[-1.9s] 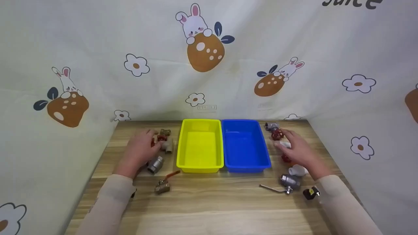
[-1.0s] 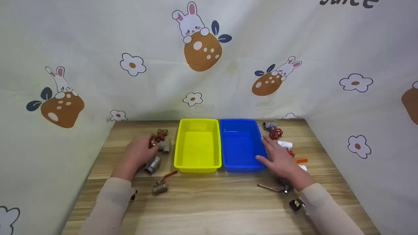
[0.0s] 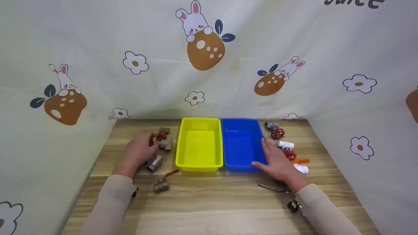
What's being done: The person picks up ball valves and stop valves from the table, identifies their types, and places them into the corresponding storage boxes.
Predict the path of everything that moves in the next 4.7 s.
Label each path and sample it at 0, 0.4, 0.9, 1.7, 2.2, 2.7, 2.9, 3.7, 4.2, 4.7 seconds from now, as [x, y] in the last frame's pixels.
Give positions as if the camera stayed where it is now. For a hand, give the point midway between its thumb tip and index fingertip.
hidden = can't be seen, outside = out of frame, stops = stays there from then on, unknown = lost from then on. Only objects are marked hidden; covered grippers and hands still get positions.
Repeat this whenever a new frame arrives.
silver stop valve with red handwheel: [163, 143] [163, 143] [168, 143] [169, 142] [169, 142] [168, 143] [168, 143] [168, 137] [170, 133] [176, 130]
left hand: [154, 141] [154, 138] [159, 140] [159, 143] [163, 144] [160, 144] [159, 142] [162, 131] [166, 131] [175, 131]

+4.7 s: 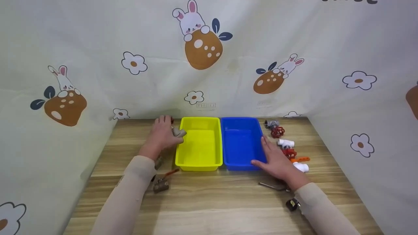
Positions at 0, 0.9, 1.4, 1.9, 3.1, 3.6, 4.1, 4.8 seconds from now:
silver stop valve with red handwheel: [176, 130] [189, 130] [195, 128] [200, 127] [208, 124] [209, 124] [210, 125] [211, 129]
left hand: [175, 131] [188, 132] [194, 130] [201, 130] [208, 126] [210, 127] [209, 128] [211, 132]

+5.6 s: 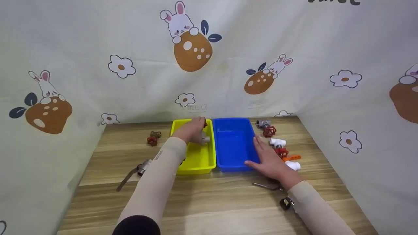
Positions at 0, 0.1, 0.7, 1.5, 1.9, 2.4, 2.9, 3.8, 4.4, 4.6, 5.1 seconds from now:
left hand: [204, 136] [204, 136] [205, 138] [204, 139] [205, 138] [206, 138] [205, 140] [205, 136] [199, 129] [195, 126] [179, 120]

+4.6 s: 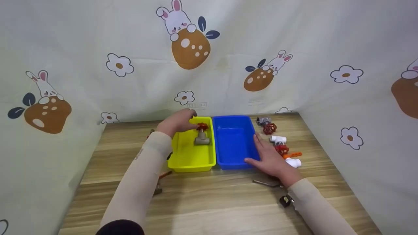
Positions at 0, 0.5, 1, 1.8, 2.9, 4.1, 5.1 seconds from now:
left hand: [195, 124] [179, 118] [166, 119] [157, 129] [155, 137] [154, 140] [155, 144]

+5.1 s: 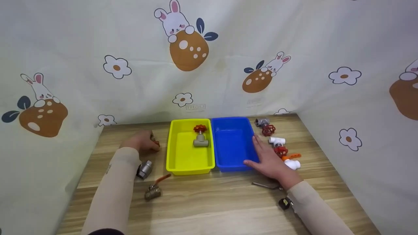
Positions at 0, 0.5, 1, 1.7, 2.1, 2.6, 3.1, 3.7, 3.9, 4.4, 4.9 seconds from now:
small brass stop valve with red handwheel: [155, 140] [155, 140] [157, 133] [161, 128] [167, 125] [173, 125] [181, 127] [186, 127] [187, 127] [190, 129] [192, 131]
left hand: [153, 147] [153, 149] [158, 140] [162, 134] [168, 132] [174, 132] [180, 133] [185, 132] [185, 132] [189, 134] [190, 137]

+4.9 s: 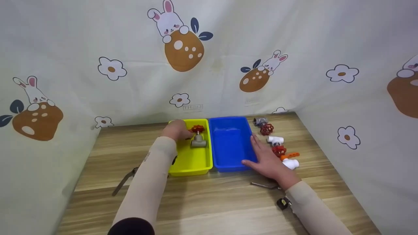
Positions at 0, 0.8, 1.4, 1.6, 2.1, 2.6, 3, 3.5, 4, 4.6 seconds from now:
left hand: [188, 138] [189, 138] [189, 137] [189, 137] [189, 137] [188, 135] [182, 131] [176, 128] [173, 131] [165, 135]

